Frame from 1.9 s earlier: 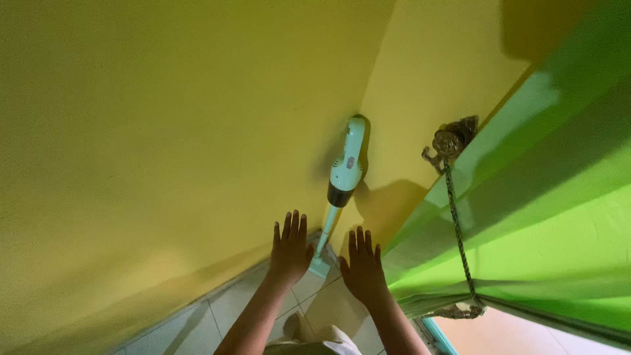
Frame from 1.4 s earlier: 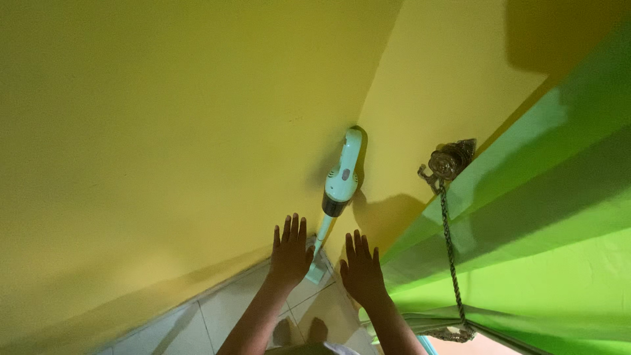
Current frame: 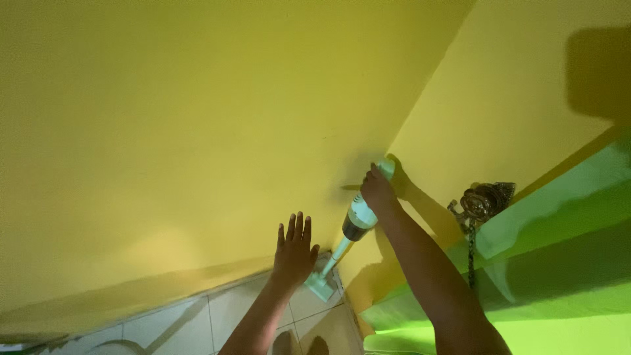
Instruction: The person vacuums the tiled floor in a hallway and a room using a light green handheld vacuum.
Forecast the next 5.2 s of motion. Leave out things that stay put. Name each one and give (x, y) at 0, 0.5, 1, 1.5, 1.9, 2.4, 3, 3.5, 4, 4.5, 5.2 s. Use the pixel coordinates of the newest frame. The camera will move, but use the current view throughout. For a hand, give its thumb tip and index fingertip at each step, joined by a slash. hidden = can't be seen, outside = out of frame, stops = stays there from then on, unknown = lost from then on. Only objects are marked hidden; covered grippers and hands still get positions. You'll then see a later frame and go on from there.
light green handheld vacuum: (359, 220) (347, 235) (321, 243) (268, 277) (215, 319) outside outside outside outside outside outside
left hand: (317, 246)/(306, 218) (308, 255)/(295, 227) (286, 270)/(267, 244) (243, 303)/(214, 284) outside/(137, 354) outside outside outside outside outside outside
right hand: (374, 193)/(374, 188) (361, 215)/(365, 209) (343, 223)/(343, 208) (295, 244)/(290, 235) (249, 289)/(248, 274) outside outside outside outside outside outside

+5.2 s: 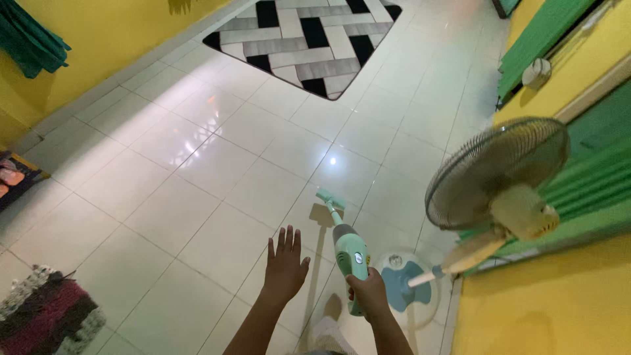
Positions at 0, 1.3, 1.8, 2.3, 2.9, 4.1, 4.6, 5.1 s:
light green handheld vacuum: (348, 244) (370, 130) (376, 103) (408, 87) (441, 77) (482, 73) (521, 86) (548, 91)
left hand: (306, 258)/(296, 230) (345, 127)/(339, 107) (349, 99)/(346, 82) (384, 80)/(384, 65) (422, 70)/(423, 56) (467, 55)/(479, 46) (510, 66)/(524, 58) (538, 74)/(554, 68)
right hand: (348, 278)/(356, 274) (369, 149)/(373, 153) (371, 120)/(375, 125) (402, 100)/(405, 105) (433, 88)/(436, 95) (465, 75)/(466, 83) (503, 87)/(502, 95) (529, 88)/(528, 97)

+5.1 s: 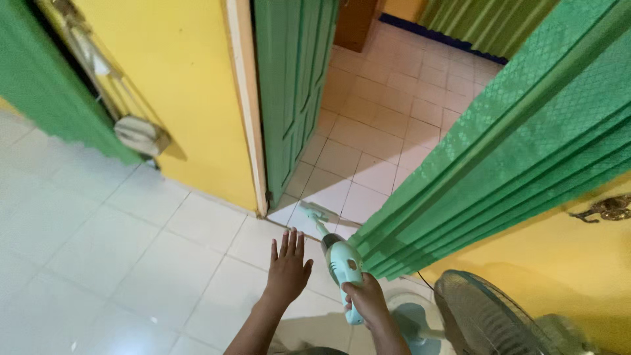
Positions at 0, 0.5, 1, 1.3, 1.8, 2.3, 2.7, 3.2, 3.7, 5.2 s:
light green handheld vacuum: (340, 251) (325, 211) (335, 187) (352, 168) (373, 142) (381, 109) (385, 91) (400, 81) (415, 69) (407, 48)
left hand: (310, 260)/(298, 232) (293, 207)/(290, 180) (301, 182)/(301, 158) (325, 159)/(324, 137) (353, 138)/(350, 120) (367, 101)/(366, 87) (365, 84)/(365, 72) (381, 74)/(379, 62) (399, 66)/(395, 54) (399, 36)/(393, 25)
right hand: (345, 286)/(348, 281) (320, 239)/(324, 242) (329, 211)/(333, 214) (348, 189)/(353, 193) (372, 162)/(377, 166) (377, 126)/(378, 132) (379, 103)/(381, 109) (400, 94)/(401, 98) (418, 82)/(420, 86) (413, 58)/(415, 61)

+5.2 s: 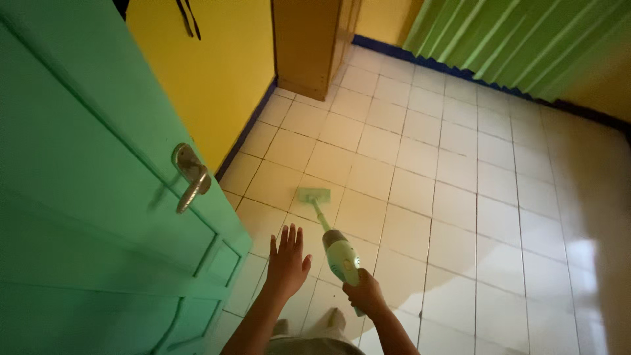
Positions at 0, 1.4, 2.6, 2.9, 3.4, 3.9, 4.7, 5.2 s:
light green handheld vacuum: (337, 248) (360, 195) (352, 121) (359, 106) (351, 90) (333, 74) (330, 63) (349, 61)
left hand: (309, 256)/(298, 228) (344, 200)/(330, 179) (341, 115)/(327, 100) (352, 100)/(337, 87) (342, 86)/(327, 73) (321, 64)/(307, 50) (317, 55)/(302, 44) (340, 56)/(325, 47)
right hand: (345, 284)/(351, 275) (371, 217)/(380, 216) (365, 134)/(373, 136) (373, 118)/(381, 120) (364, 101)/(371, 103) (344, 84)/(352, 86) (342, 73)/(348, 72) (365, 69)/(369, 69)

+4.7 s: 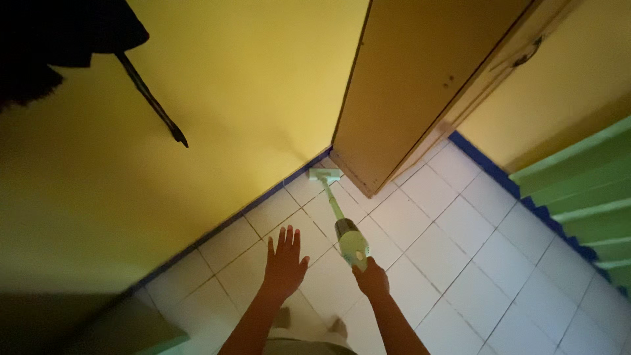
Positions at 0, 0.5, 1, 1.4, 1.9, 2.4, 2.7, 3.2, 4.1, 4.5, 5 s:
light green handheld vacuum: (349, 237) (374, 252) (370, 235) (369, 236) (370, 242) (342, 220) (324, 208) (319, 226) (324, 274) (317, 247) (313, 259)
left hand: (306, 258)/(295, 229) (344, 273)/(330, 246) (340, 263)/(325, 237) (338, 260)/(324, 233) (344, 268)/(328, 242) (309, 247)/(298, 219) (277, 235)/(270, 207) (263, 239)/(258, 210) (273, 285)/(272, 254) (261, 253)/(264, 223) (260, 245)/(268, 217)
right hand: (353, 266)/(366, 263) (387, 284)/(397, 278) (380, 263)/(392, 259) (375, 262)/(388, 261) (378, 267)/(376, 276) (345, 241)/(344, 250) (323, 228)/(321, 236) (315, 252)/(315, 260) (312, 309)/(323, 315) (303, 272)/(311, 281) (295, 288)/(303, 299)

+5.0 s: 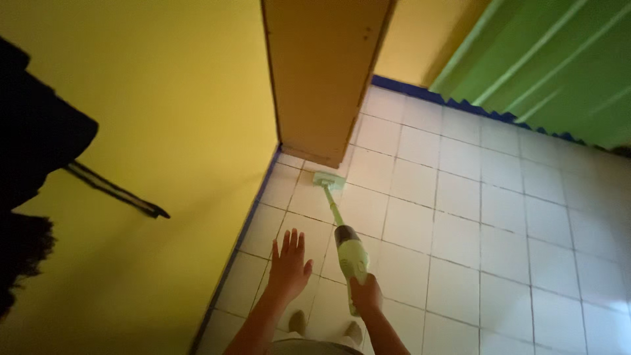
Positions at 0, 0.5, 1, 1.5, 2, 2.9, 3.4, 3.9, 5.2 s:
light green handheld vacuum: (349, 245) (367, 258) (375, 233) (393, 196) (401, 172) (401, 116) (408, 95) (422, 73) (426, 73)
left hand: (310, 260)/(300, 233) (322, 268)/(316, 240) (334, 245)/(328, 218) (369, 197)/(361, 173) (385, 171)/(377, 148) (388, 101)/(386, 80) (400, 88)/(396, 68) (423, 61)/(416, 44) (417, 55)/(415, 39)
right hand: (352, 277)/(361, 281) (365, 293)/(378, 293) (375, 265)/(386, 265) (393, 222)/(405, 225) (403, 194)/(413, 198) (398, 132)/(406, 138) (407, 111)/(415, 118) (425, 88)/(432, 94) (427, 87)/(435, 94)

